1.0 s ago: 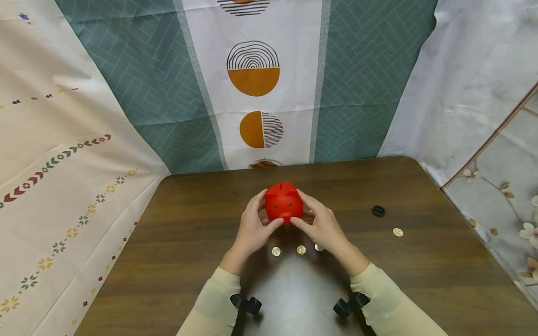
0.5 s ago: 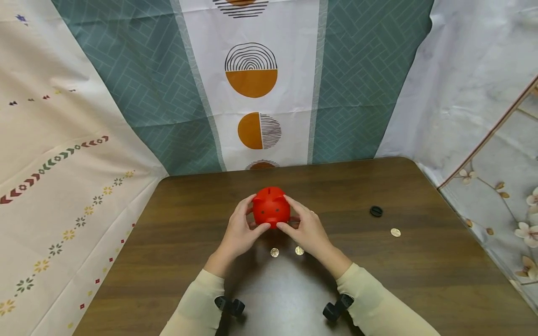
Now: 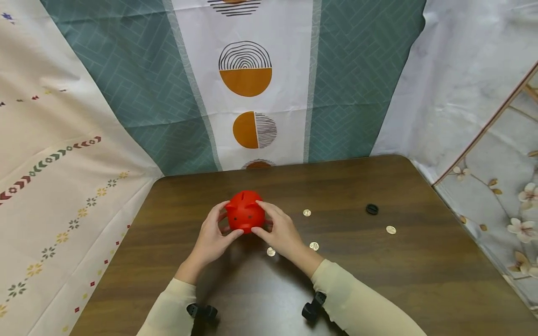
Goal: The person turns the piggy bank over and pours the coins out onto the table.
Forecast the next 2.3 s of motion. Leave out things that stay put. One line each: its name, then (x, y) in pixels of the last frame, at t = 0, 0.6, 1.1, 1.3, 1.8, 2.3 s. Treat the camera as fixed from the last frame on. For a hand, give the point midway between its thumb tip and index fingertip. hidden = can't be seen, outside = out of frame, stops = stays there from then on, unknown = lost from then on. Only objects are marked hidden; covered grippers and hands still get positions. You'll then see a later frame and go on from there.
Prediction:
red piggy bank: (245, 212) (225, 218) (218, 220) (216, 222) (207, 220) (203, 216)
left hand: (234, 217) (212, 225) (204, 227) (203, 230) (195, 228) (194, 224)
right hand: (251, 217) (229, 223) (221, 226) (220, 228) (210, 223) (209, 217)

